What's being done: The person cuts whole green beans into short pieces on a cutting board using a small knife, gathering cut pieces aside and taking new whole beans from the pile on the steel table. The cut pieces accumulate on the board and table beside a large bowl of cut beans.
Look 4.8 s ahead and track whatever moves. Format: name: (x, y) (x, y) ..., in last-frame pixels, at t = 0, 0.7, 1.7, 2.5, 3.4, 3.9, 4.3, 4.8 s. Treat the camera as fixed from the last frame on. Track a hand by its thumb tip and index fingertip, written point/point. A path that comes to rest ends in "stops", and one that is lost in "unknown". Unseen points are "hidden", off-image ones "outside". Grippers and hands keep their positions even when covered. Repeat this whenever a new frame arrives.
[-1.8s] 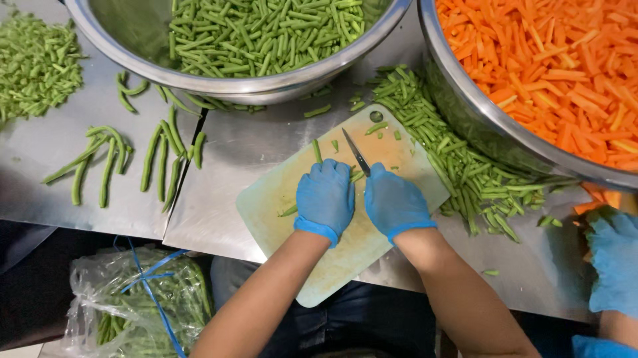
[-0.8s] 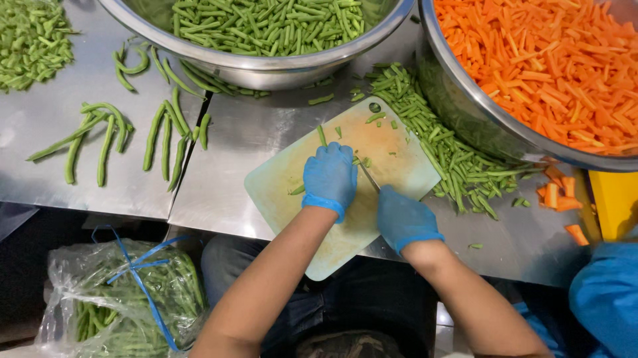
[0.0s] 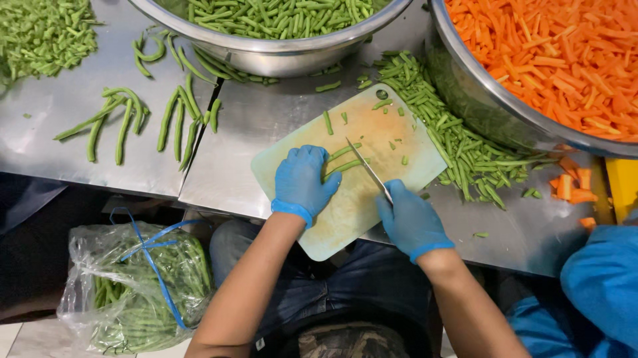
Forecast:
small knife: (379, 186) (358, 181) (370, 150) (371, 110) (369, 106) (378, 132) (351, 159) (356, 157)
small bunch of green beans: (337, 162) (337, 165) (301, 148) (350, 166) (330, 161) (318, 158) stops
left hand: (338, 176)/(325, 162) (341, 173)/(328, 168) (322, 160)/(313, 143) (344, 179)/(349, 166) (327, 167)/(329, 146) (320, 162)/(307, 141) (327, 176)/(295, 165) (330, 178)/(316, 158)
right hand: (381, 200)/(387, 190) (366, 198)/(373, 199) (376, 169)/(383, 169) (379, 127)/(385, 129) (379, 127)/(380, 133) (377, 137)/(381, 135) (352, 165)/(361, 161) (355, 163)/(365, 162)

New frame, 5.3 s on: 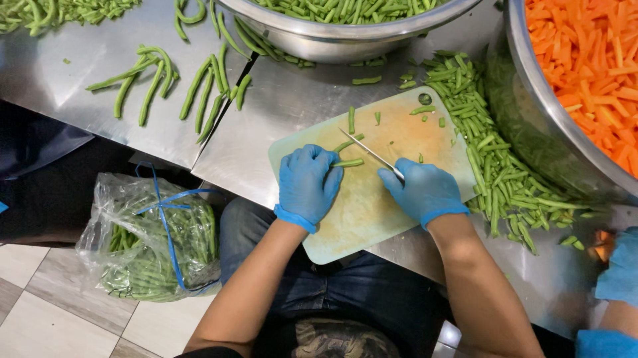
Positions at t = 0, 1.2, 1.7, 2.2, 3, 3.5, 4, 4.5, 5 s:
small knife: (387, 165) (350, 172) (414, 131) (421, 129) (384, 138) (384, 134) (384, 132) (386, 132) (386, 126)
several whole green beans: (204, 93) (204, 93) (204, 93) (204, 93) (204, 93) (204, 93) (185, 87) (205, 51) (217, 69)
left hand: (339, 172)/(336, 160) (354, 143)/(355, 128) unknown
right hand: (384, 171)/(401, 177) (358, 186)/(360, 168) (416, 157)/(418, 153) (419, 148)/(420, 150) (391, 150)/(396, 148) (393, 150)/(400, 154) (395, 150)/(403, 158) (394, 147)/(402, 151) (389, 140)/(395, 143)

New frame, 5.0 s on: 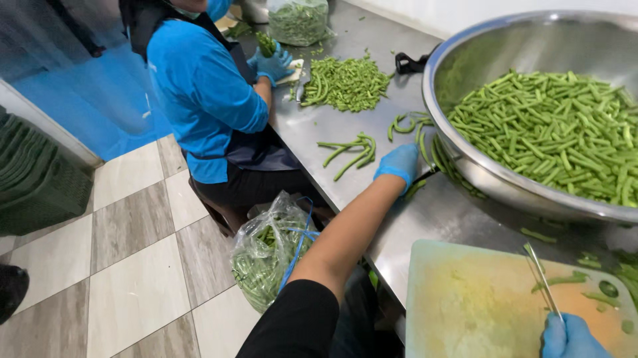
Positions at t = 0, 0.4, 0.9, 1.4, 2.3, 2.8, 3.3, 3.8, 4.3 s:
small knife: (550, 298) (553, 298) (558, 322) (542, 319) (559, 340) (566, 345) (555, 340) (555, 341) (541, 330)
several whole green beans: (414, 177) (505, 269) (504, 307) (491, 306) (513, 311) (523, 316) (524, 318) (529, 316) (529, 321)
pair of whole green beans: hidden (415, 230) (421, 244) (410, 240) (428, 239) stops
left hand: (417, 153)/(418, 148) (495, 273)/(505, 264) (492, 328)/(493, 297) (415, 274)/(398, 232) (504, 311)/(498, 299) (519, 316)/(516, 303) (530, 336)/(520, 308) (521, 327)/(523, 310) (524, 329)/(526, 313)
right hand: (549, 314)/(555, 321) (559, 324)/(566, 341) (552, 331)/(567, 323) (542, 331)/(553, 318) (555, 346)/outside (563, 353)/outside (556, 354)/outside (556, 355)/outside (538, 344)/outside

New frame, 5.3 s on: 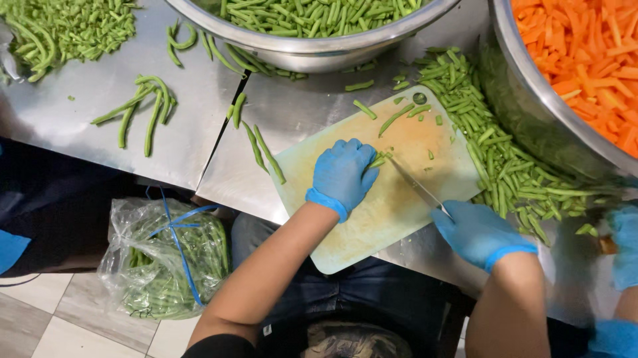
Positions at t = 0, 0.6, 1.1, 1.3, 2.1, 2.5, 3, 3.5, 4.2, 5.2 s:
small knife: (427, 195) (373, 186) (366, 181) (360, 174) (432, 117) (433, 123) (432, 118) (430, 116) (385, 166) (393, 164)
several whole green beans: (375, 161) (356, 172) (358, 172) (357, 171) hidden hidden hidden hidden hidden hidden
handful of cut green bean pieces: hidden hidden hidden hidden (398, 181) (417, 198) (404, 176) hidden hidden hidden
few short green bean lengths: hidden hidden hidden hidden (331, 178) (331, 178) (331, 178) (331, 178) (324, 194) (332, 193)
left hand: (375, 174)/(369, 161) (357, 194)/(339, 162) (355, 186)/(346, 171) (354, 185)/(344, 171) (384, 174)/(379, 157) (420, 207)/(404, 182) (399, 180)/(403, 174) (342, 9)/outside (313, 197)/(314, 180) (342, 198)/(332, 189)
right hand: (437, 212)/(443, 218) (377, 203)/(387, 203) (374, 200)/(383, 200) (369, 193)/(378, 193) (434, 134)/(442, 135) (432, 139)/(441, 143) (431, 136)/(441, 140) (431, 136)/(440, 142) (387, 177)/(393, 172) (395, 175)/(407, 179)

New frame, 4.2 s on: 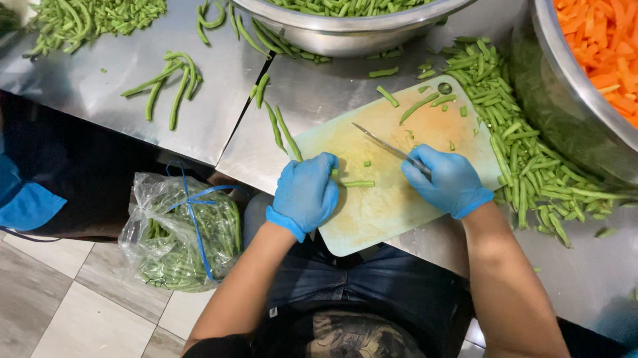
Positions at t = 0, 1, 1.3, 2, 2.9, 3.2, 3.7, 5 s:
small knife: (404, 156) (412, 155) (370, 174) (402, 182) (386, 177) (390, 177) (408, 160) (397, 150)
few short green bean lengths: (341, 179) (349, 179) (351, 178) (354, 174) hidden hidden hidden hidden
single green bean: (417, 106) (417, 106) (417, 106) (417, 106) (417, 106) (410, 109) (397, 113) (374, 164)
left hand: (329, 183)/(331, 165) (358, 186)/(348, 176) (359, 183)/(349, 177) (358, 174)/(346, 174) (383, 40)/outside (430, 115)/(426, 103) (389, 123)/(386, 115) (377, 176)/(371, 158)
right hand: (405, 167)/(412, 163) (414, 165)/(425, 171) (373, 183)/(388, 188) (406, 188)/(417, 199) (388, 182)/(407, 186) (384, 183)/(399, 184) (417, 164)/(426, 174) (403, 161)/(410, 163)

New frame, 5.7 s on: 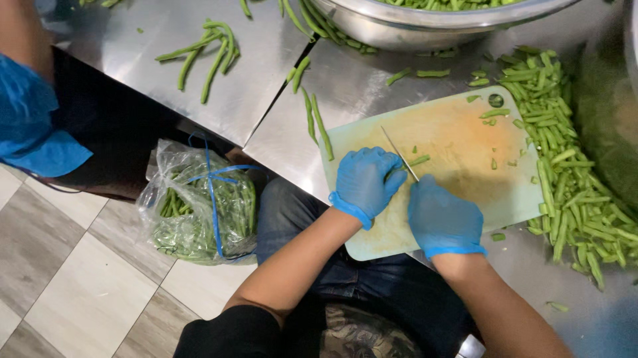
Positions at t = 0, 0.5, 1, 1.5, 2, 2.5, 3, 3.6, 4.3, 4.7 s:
small knife: (409, 169) (427, 191) (409, 199) (448, 111) (432, 116) (433, 116) (431, 118) (475, 111) (451, 120) (447, 122)
pair of whole green beans: (316, 121) (316, 121) (312, 103) (308, 80) (297, 81) (295, 95) stops
handful of whole green beans: hidden hidden hidden hidden (218, 21) (218, 21) (207, 0) (423, 151) (412, 160) (412, 160)
left hand: (403, 175)/(397, 169) (406, 173)/(395, 168) (329, 139)/(340, 130) (311, 104)/(316, 92) (282, 92)/(286, 87) (243, 29)/(211, 25) (235, 9)/outside (424, 167)/(416, 140) (427, 183)/(413, 125) (428, 178)/(416, 127)
right hand: (416, 190)/(425, 196) (433, 209)/(445, 215) (422, 215)/(433, 216) (449, 132)/(462, 138) (434, 134)/(445, 138) (434, 132)/(445, 137) (432, 134)/(442, 139) (465, 129)/(468, 138) (446, 139)/(429, 142) (447, 134)/(431, 141)

